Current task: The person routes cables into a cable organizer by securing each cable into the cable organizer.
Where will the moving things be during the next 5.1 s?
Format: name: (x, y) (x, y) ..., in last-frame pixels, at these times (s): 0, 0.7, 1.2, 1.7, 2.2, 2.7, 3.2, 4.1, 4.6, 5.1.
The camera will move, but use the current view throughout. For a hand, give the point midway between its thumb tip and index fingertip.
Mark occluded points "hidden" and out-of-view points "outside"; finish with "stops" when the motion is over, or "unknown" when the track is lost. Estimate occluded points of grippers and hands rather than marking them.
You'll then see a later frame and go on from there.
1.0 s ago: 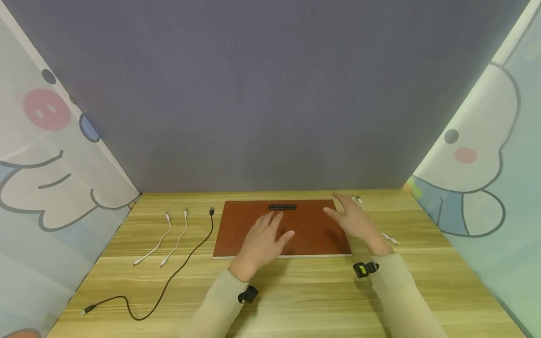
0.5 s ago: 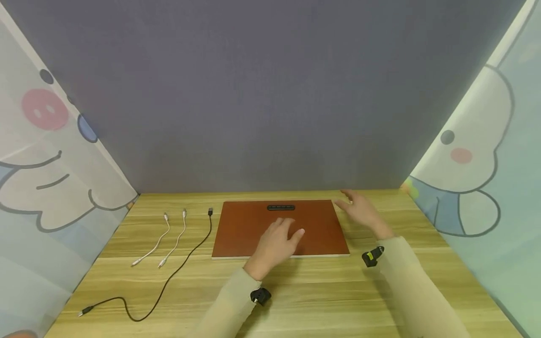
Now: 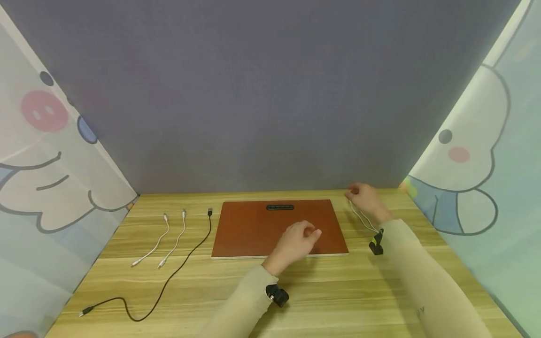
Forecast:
short white USB cable: (361, 219) (361, 219) (356, 214) (353, 220) (351, 225) (350, 224) (348, 225) (330, 213) (322, 210) (312, 207)
left hand: (319, 233) (340, 236) (350, 242) (356, 244) (357, 241) (354, 232) (354, 236) (328, 237) (320, 237) (310, 235)
right hand: (349, 191) (351, 194) (351, 206) (353, 209) (356, 208) (352, 210) (346, 208) (336, 193) (326, 188) (313, 183)

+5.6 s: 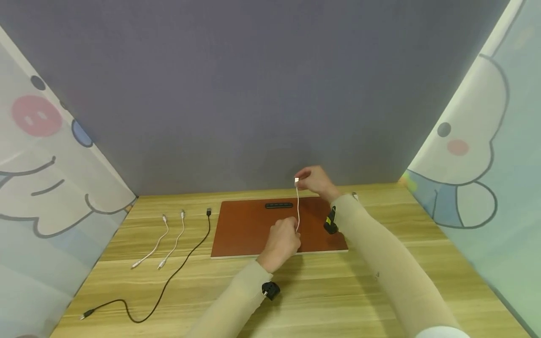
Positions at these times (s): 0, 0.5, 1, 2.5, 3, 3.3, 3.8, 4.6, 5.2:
short white USB cable: (298, 207) (288, 208) (285, 214) (284, 218) stops
left hand: (299, 238) (287, 243) (285, 247) (289, 252) stops
right hand: (295, 182) (284, 186) (281, 192) (281, 199) (280, 199) (280, 198) (289, 194) (319, 185) (344, 184)

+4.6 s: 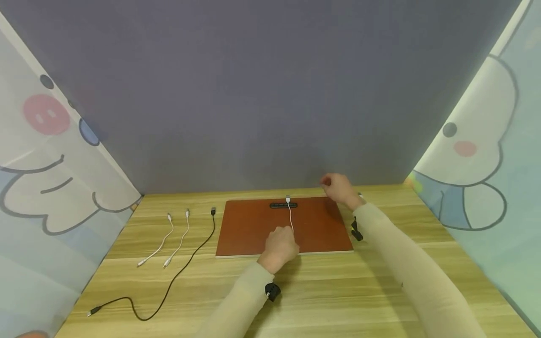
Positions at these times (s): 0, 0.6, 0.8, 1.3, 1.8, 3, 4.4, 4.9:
short white USB cable: (361, 195) (361, 195) (361, 195) hidden hidden (355, 219) (335, 225) (330, 227)
right hand: (324, 185) (349, 184) (357, 191) (358, 201) (356, 202) (349, 200) (324, 202) (316, 202)

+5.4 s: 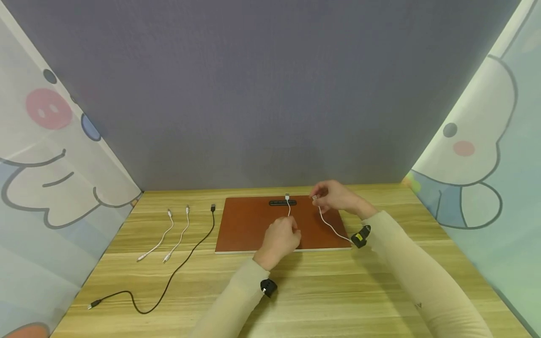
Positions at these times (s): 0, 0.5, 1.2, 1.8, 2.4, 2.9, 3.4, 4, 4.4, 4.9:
short white USB cable: (327, 223) (326, 221) (315, 216) (310, 215) (301, 210) (300, 211) (298, 212) (296, 215) stops
left hand: (298, 236) (323, 232) (325, 234) (315, 235) (304, 239) (302, 241) (300, 241) (300, 244) stops
right hand: (313, 203) (315, 198) (310, 188) (306, 183) (297, 180) (296, 181) (294, 183) (292, 188) (291, 192) (291, 193)

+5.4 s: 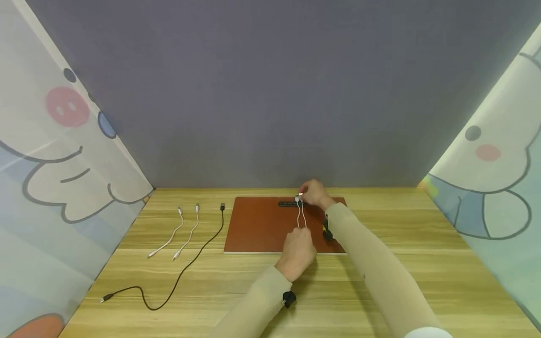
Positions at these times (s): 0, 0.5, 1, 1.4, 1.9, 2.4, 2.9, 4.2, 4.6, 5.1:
left hand: (309, 251) (309, 252) (310, 253) (305, 245) (285, 221) (262, 212) (233, 201) (200, 212) (204, 210) (208, 204)

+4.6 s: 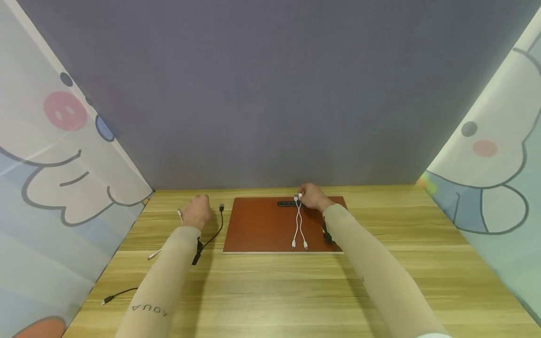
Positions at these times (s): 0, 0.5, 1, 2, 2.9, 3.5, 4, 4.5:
short white USB cable: (301, 222) (302, 222) (302, 222) (310, 239) stops
short white USB cable: hidden hidden hidden hidden (257, 200) (269, 196) (273, 199) (276, 203)
left hand: (203, 210) (207, 205) (210, 196) (236, 183) (255, 173) (264, 168) (269, 167) (273, 173)
right hand: (299, 197) (301, 197) (302, 197) (282, 203) (265, 219) (262, 226) (267, 228) (277, 233)

